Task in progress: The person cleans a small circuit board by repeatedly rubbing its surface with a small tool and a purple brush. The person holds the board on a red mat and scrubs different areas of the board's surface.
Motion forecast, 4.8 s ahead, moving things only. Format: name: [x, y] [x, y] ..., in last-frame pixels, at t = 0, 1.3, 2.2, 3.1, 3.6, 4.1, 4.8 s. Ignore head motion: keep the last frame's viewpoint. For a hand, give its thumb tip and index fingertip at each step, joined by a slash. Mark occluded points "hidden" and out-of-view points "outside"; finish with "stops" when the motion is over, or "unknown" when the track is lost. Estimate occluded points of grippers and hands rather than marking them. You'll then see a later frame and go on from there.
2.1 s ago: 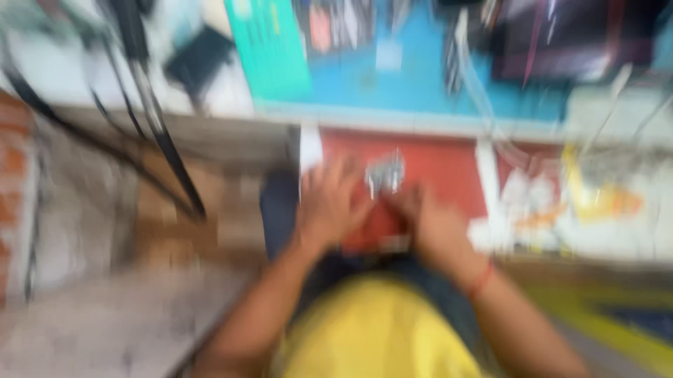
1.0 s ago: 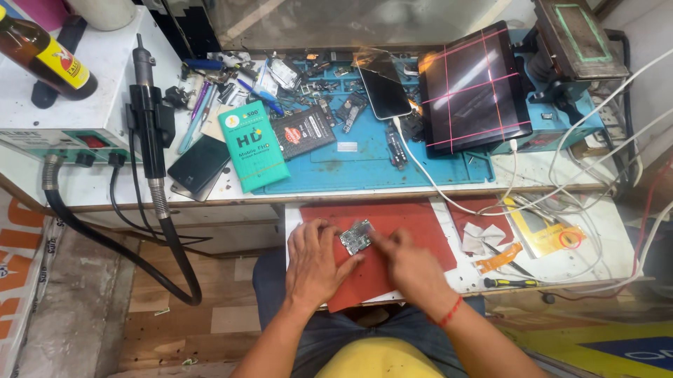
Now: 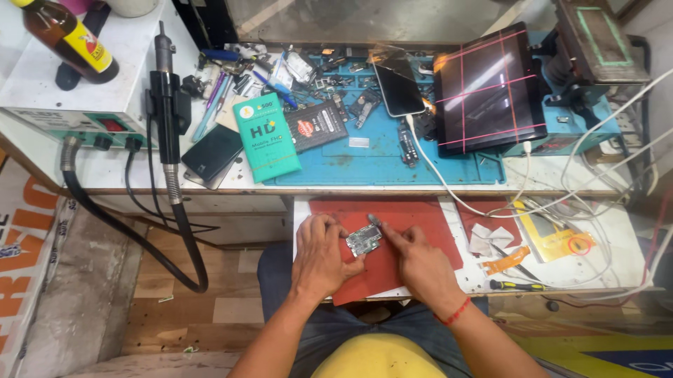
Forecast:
purple toothbrush: [387, 231] [375, 244] [385, 222] [385, 251] [371, 248] stops

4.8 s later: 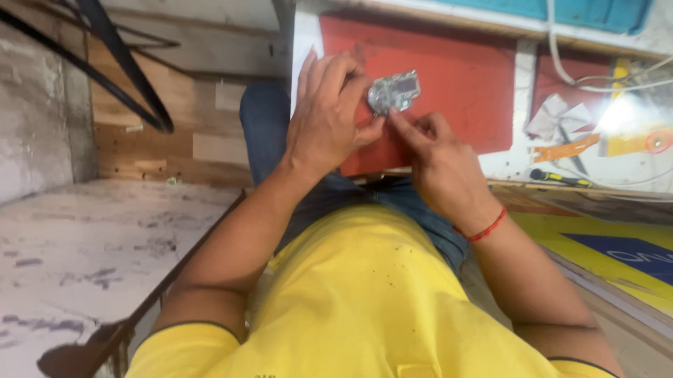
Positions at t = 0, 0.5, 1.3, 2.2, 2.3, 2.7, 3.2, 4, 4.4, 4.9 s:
purple toothbrush: [397, 119] [395, 121] [373, 141] [370, 130] [345, 113] [357, 120] [348, 114] [347, 117] [354, 131] [355, 108]
left hand: [376, 124]/[366, 87] [375, 124]/[365, 85] [379, 123]/[392, 141] [364, 129]/[370, 111] [342, 124]/[345, 110] [347, 138]/[359, 117] [345, 134]/[355, 114] [354, 135]/[356, 116] [352, 137]/[355, 128] [356, 126]/[362, 108]
right hand: [430, 142]/[401, 106] [425, 139]/[398, 105] [404, 110]/[388, 77] [397, 108]/[389, 73] [396, 112]/[394, 79] [402, 115]/[391, 82] [407, 115]/[403, 75] [405, 122]/[399, 88] [401, 115]/[400, 80] [412, 110]/[410, 82]

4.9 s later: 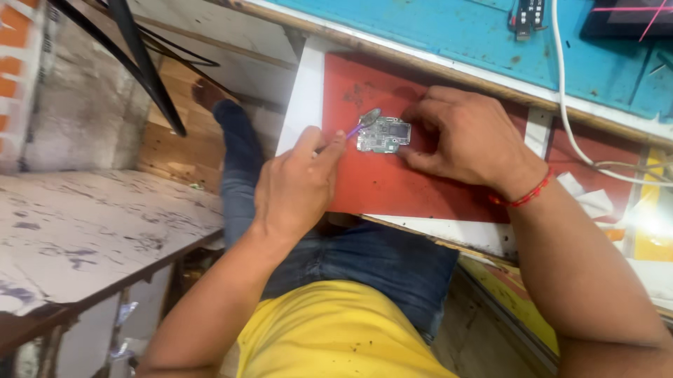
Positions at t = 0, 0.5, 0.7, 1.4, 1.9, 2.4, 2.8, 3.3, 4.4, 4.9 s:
purple toothbrush: [340, 141] [344, 156] [349, 149] [363, 172] [355, 167] [339, 145] [343, 150] [350, 158] [340, 156] [350, 168]
left hand: [337, 160]/[346, 142] [338, 176]/[351, 160] [343, 167]/[353, 155] [363, 171]/[360, 170] [342, 178]/[351, 158] [334, 167]/[343, 146] [324, 170]/[340, 150] [338, 171]/[351, 160] [325, 172]/[340, 156] [339, 168]/[355, 149]
right hand: [406, 156]/[410, 126] [411, 155]/[407, 130] [411, 160]/[408, 135] [411, 144]/[410, 116] [411, 152]/[402, 117] stops

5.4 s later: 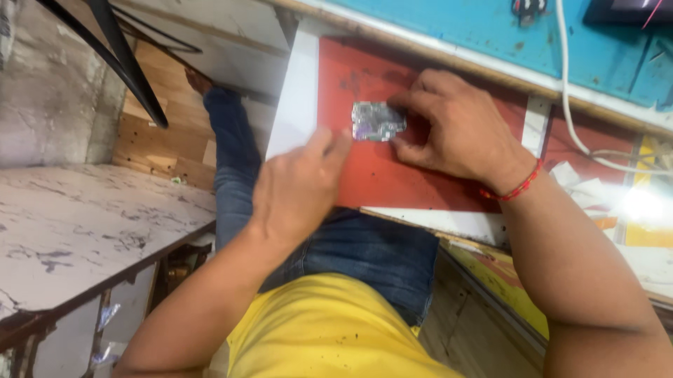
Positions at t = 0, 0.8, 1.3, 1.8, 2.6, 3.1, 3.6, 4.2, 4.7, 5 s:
small circuit board: [377, 121] [382, 130] [378, 123] [376, 133] [383, 142] [379, 137] [378, 131] [378, 130] [382, 132] [377, 134]
purple toothbrush: [345, 141] [345, 145] [342, 153] [348, 162] [352, 174] [345, 153] [333, 139] [327, 146] [338, 149] [346, 171]
left hand: [330, 158]/[342, 139] [332, 161]/[343, 145] [329, 165]/[343, 151] [335, 169]/[349, 151] [344, 188]/[355, 177] [327, 170]/[342, 156] [325, 163]/[338, 142] [315, 166]/[327, 147] [326, 165]/[342, 147] [332, 174]/[348, 153]
right hand: [401, 140]/[398, 106] [400, 144]/[399, 108] [411, 136]/[397, 108] [407, 142]/[404, 116] [410, 155]/[405, 124] [410, 145]/[405, 114] [406, 147]/[401, 117] [406, 145]/[401, 113] stops

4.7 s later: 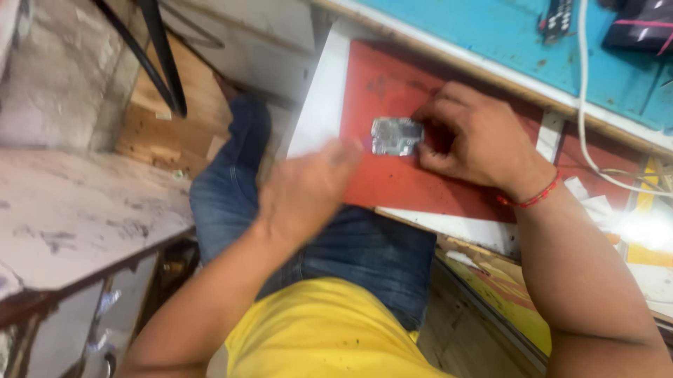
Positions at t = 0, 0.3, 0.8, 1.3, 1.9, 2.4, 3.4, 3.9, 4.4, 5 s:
small circuit board: [396, 136] [391, 139] [393, 138] [392, 134] [387, 144] [392, 139] [393, 136] [393, 157] stops
purple toothbrush: [354, 149] [362, 171] [354, 154] [346, 142] [355, 172] [351, 160] [358, 143] [362, 150] [359, 163] [369, 211]
left hand: [342, 164]/[359, 148] [348, 173]/[364, 154] [337, 166]/[352, 152] [332, 165]/[344, 145] [337, 178]/[355, 156] [335, 173]/[350, 152] [344, 165]/[357, 145] [352, 167]/[364, 153] [353, 173]/[358, 156] [362, 209]/[382, 210]
right hand: [421, 145]/[418, 117] [419, 147]/[417, 118] [409, 157]/[413, 124] [405, 159]/[408, 124] [405, 160]/[407, 126] [407, 160]/[409, 126] [401, 161]/[405, 123] outside [264, 338]/[276, 315] [379, 237]/[359, 230]

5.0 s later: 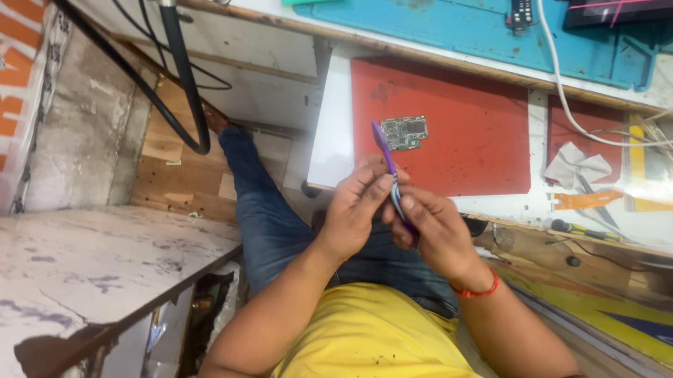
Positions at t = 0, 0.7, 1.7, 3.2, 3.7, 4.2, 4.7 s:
small circuit board: [404, 132] [389, 127] [391, 135] [381, 129] [377, 125] [384, 124] [385, 128]
purple toothbrush: [394, 181] [420, 138] [418, 148] [414, 134] [410, 129] [399, 153] [407, 158]
left hand: [389, 178]/[405, 178] [382, 152]/[365, 122] [379, 163]/[361, 126] [376, 152]/[356, 120] [373, 149]/[352, 117] [374, 149]/[354, 119] [378, 150]/[356, 123]
right hand: [407, 201]/[388, 201] [430, 168]/[412, 128] [436, 179]/[409, 145] [433, 169]/[412, 130] [423, 177]/[397, 135] [432, 175]/[399, 140] [448, 172]/[407, 137]

